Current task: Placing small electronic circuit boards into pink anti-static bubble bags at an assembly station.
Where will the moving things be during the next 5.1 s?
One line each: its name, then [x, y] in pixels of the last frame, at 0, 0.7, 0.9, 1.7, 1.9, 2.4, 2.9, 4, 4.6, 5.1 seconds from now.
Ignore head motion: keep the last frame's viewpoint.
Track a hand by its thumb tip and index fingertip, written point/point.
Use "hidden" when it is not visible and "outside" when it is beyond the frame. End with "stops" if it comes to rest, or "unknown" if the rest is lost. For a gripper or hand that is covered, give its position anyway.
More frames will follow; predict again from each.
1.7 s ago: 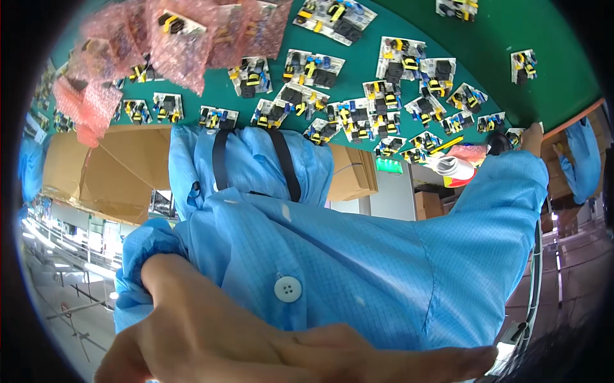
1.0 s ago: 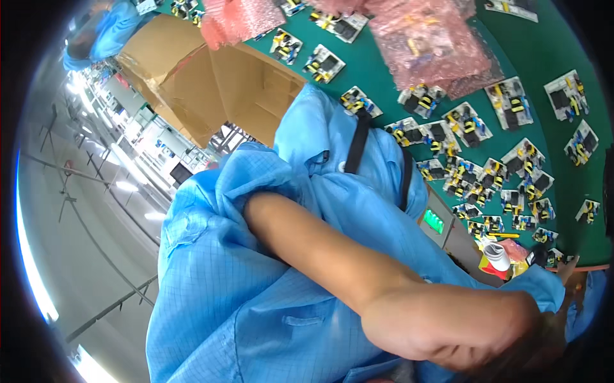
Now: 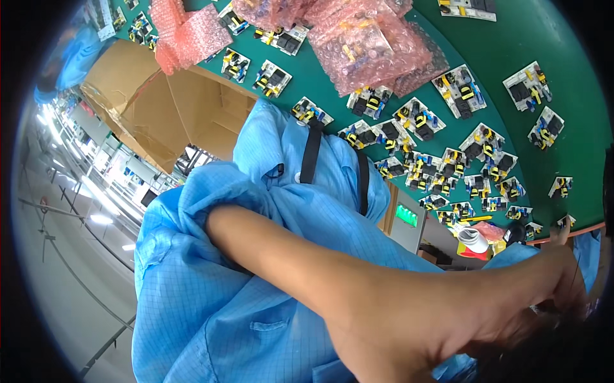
small circuit board: [565, 222] [570, 208] [538, 175] outside outside hidden hidden hidden hidden hidden
small circuit board: [561, 187] [561, 187] [561, 187] [563, 194] [560, 191] [561, 194] [474, 144] [352, 81] [323, 149] [322, 136]
pink bubble bag: [167, 15] [167, 15] [167, 15] [167, 15] [167, 15] [167, 15] outside [288, 67] [315, 68] [304, 71]
left hand: [483, 356]/[515, 331] [180, 374]/[189, 371] [322, 242]/[327, 146] outside unknown
right hand: [551, 152]/[547, 156] [575, 204]/[574, 207] [528, 169]/[551, 167] [560, 190]/[558, 190] [553, 183]/[550, 202] [560, 182]/[552, 184] [447, 162]/[472, 145] [344, 84]/[361, 71] [315, 166]/[322, 132] [321, 157]/[335, 129]

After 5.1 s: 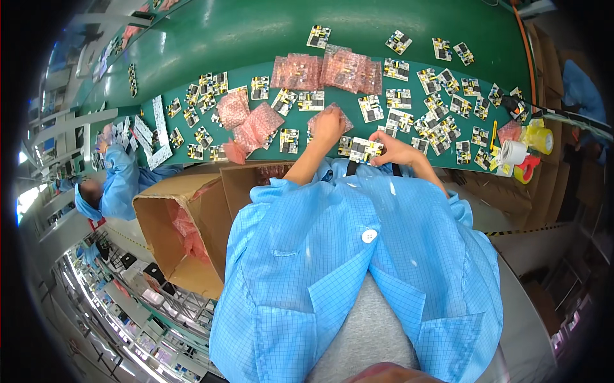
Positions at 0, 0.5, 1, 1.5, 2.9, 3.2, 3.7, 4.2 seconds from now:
small circuit board: [365, 150] [361, 117] [360, 117] [359, 118] [367, 108] [366, 109] [364, 106] [359, 110]
pink bubble bag: [331, 122] [330, 116] [334, 120] [335, 119] [351, 108] stops
left hand: [343, 121]/[340, 118] [341, 121]/[340, 118] [342, 124]/[340, 121] [344, 125]/[343, 122] [353, 116]/[351, 113] [356, 116]/[354, 113] [359, 116]/[357, 112] [357, 116]/[354, 106]
right hand: [373, 164]/[368, 143] [365, 126]/[368, 110] [366, 128]/[366, 105] [364, 127]/[366, 112] [365, 121]/[372, 106] [366, 122]/[373, 109] [368, 116]/[374, 105] [365, 117]/[370, 105]

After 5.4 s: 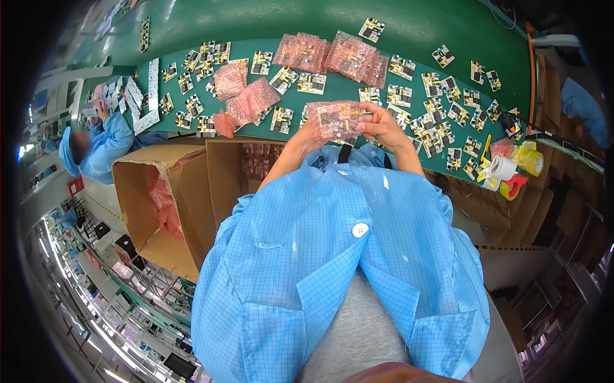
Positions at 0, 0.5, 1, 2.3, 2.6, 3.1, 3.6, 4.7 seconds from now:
small circuit board: [341, 121] [346, 103] [329, 103] [356, 65] [345, 51] [338, 52] [330, 49] [330, 49]
pink bubble bag: [335, 121] [342, 102] [326, 102] [355, 64] [345, 50] [338, 50] [330, 48] [330, 48]
small circuit board: [493, 80] [493, 80] [493, 80] [493, 80] [493, 80] [493, 80] [531, 92] [439, 36]
left hand: [334, 108]/[348, 106] [324, 95]/[341, 96] [322, 93]/[326, 91] [339, 84]/[335, 70] [338, 73]/[331, 61] [339, 63]/[331, 58] [321, 88]/[322, 87] [270, 108]/[264, 97]
right hand: [359, 126]/[353, 105] [359, 116]/[356, 95] [343, 125]/[348, 97] [351, 71]/[373, 59] [341, 55]/[358, 45] [463, 83]/[464, 82] [539, 116]/[541, 114] [472, 84]/[477, 83]

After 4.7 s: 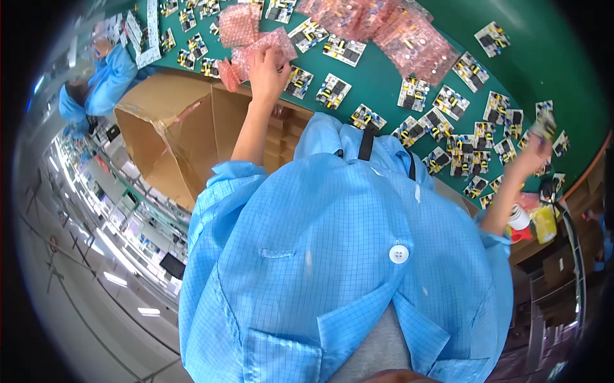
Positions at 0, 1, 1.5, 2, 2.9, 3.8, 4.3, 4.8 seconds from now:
small circuit board: [544, 127] [373, 84] [386, 107] [405, 113] [401, 99] [392, 107] [396, 99] [400, 105]
pink bubble bag: [266, 52] [339, 63] [355, 71] [366, 68] [361, 72] [370, 77] [377, 70] [387, 69]
left hand: [284, 63]/[279, 49] [329, 78]/[326, 73] [342, 81]/[354, 74] [380, 79]/[381, 72] [372, 88]/[371, 85] [373, 94]/[374, 90] [374, 91]/[375, 87] [382, 100]/[381, 96]
right hand: [538, 133]/[543, 133] [372, 92]/[385, 68] [381, 103]/[396, 93] [397, 108]/[411, 102] [398, 99]/[411, 91] [388, 106]/[393, 93] [383, 95]/[391, 84] [393, 95]/[406, 84]

